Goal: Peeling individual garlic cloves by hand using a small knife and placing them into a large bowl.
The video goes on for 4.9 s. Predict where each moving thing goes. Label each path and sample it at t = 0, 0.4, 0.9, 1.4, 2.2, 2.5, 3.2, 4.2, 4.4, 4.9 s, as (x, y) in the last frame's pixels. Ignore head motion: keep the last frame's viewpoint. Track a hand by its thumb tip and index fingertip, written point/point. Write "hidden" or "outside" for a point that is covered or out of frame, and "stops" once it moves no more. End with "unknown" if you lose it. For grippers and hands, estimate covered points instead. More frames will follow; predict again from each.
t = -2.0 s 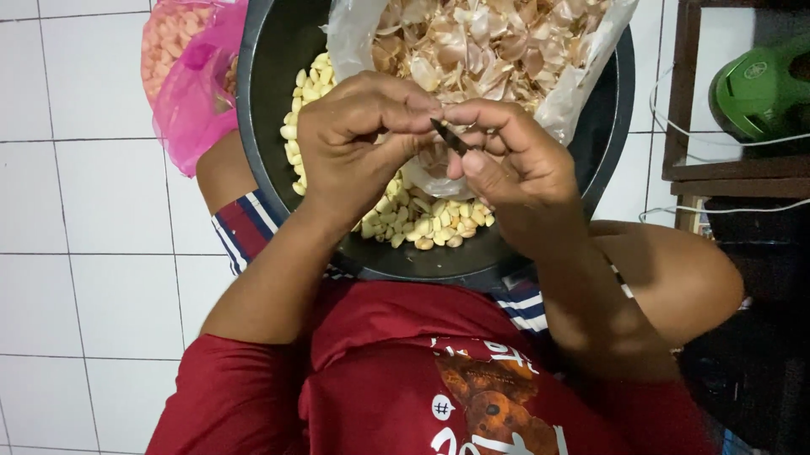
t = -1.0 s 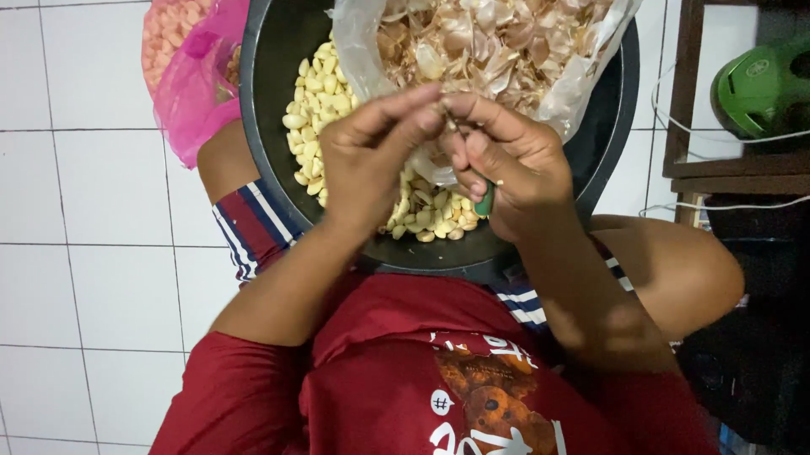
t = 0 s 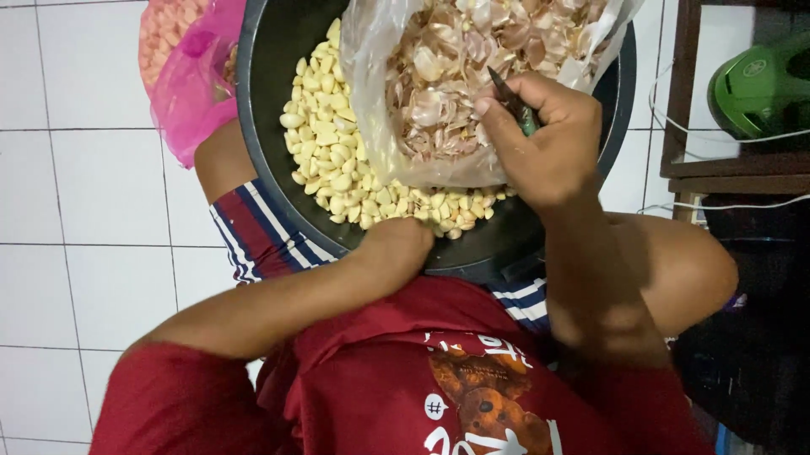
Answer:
small green-handled knife: (515, 105) (519, 104) (528, 99) (525, 74) (478, 125) (480, 123) (467, 129) (476, 178) (485, 147) (471, 148)
garlic clove: hidden hidden hidden (452, 231) (450, 78) (450, 97) (433, 89) (399, 90) hidden hidden
left hand: (420, 244)/(414, 246) (421, 229)/(421, 229) (423, 251)/(423, 242) (442, 234)/(470, 220) (442, 98)/(437, 56) (449, 114)/(435, 89) (445, 96)/(437, 60) (362, 76)/(413, 107) (347, 76)/(321, 104) (442, 100)/(427, 66)
right hand: (482, 105)/(481, 110) (481, 108)/(497, 126) (499, 101)/(490, 110) (518, 87)/(543, 1) (469, 144)/(463, 76) (475, 132)/(471, 84) (456, 145)/(461, 73) (466, 134)/(447, 94) (487, 112)/(468, 70) (482, 121)/(462, 78)

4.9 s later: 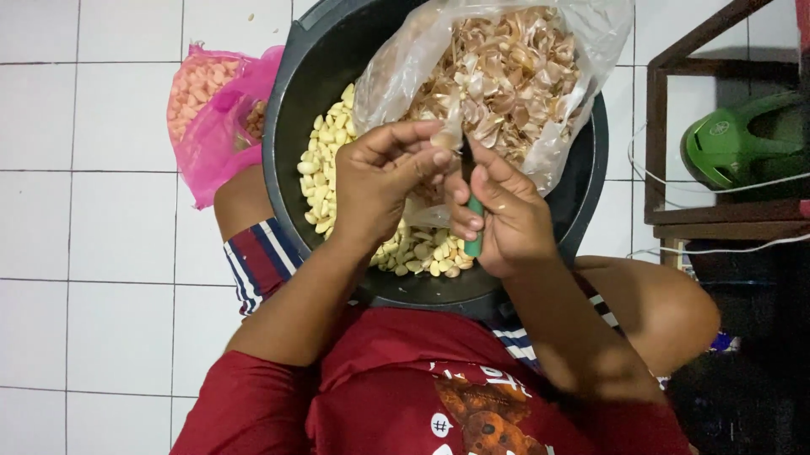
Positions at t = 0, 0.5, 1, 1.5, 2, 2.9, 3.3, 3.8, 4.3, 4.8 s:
small green-handled knife: (472, 192) (459, 175) (462, 170) (475, 186) (506, 193) (494, 120) (482, 133) (452, 200) (485, 202) (538, 179)
garlic clove: (443, 142) (439, 149) (434, 157) (440, 140) (472, 148) hidden hidden hidden hidden hidden
large garlic clove: hidden hidden hidden hidden hidden hidden hidden (372, 152) (416, 141) (455, 121)
left hand: (447, 152)/(434, 124) (439, 152)/(430, 149) (441, 159)/(427, 148) (449, 150)/(434, 129) (477, 156)/(474, 145) (330, 177)/(328, 172) (340, 156)/(340, 146) (370, 158)/(368, 124) (401, 154)/(402, 153) (465, 140)/(446, 98)
right hand: (481, 170)/(464, 134) (450, 179)/(438, 140) (467, 173)/(456, 135) (477, 169)/(470, 122) (512, 176)/(507, 138) (491, 131)/(483, 85) (478, 144)/(484, 63) (453, 206)/(439, 146) (478, 201)/(464, 164) (532, 187)/(525, 120)

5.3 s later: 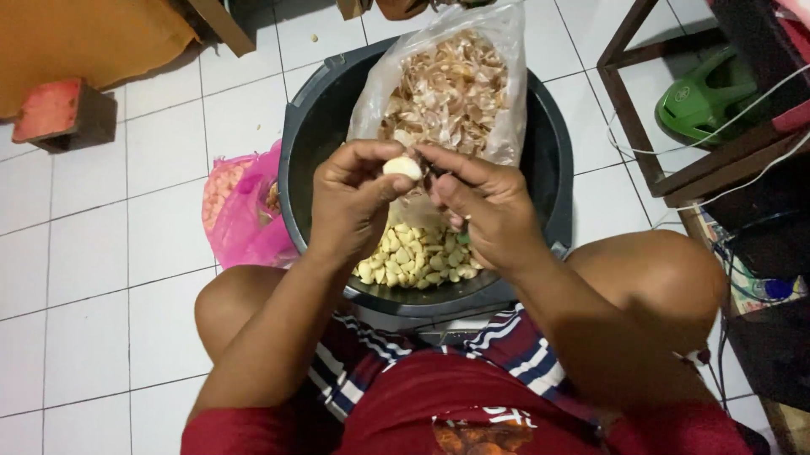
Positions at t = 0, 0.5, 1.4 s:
small green-handled knife: (443, 187) (419, 169) (488, 165)
left hand: (414, 183)/(395, 150) (413, 174)/(373, 119) (371, 292)/(383, 282)
right hand: (441, 179)/(429, 146) (415, 177)/(397, 146) (477, 173)/(472, 157)

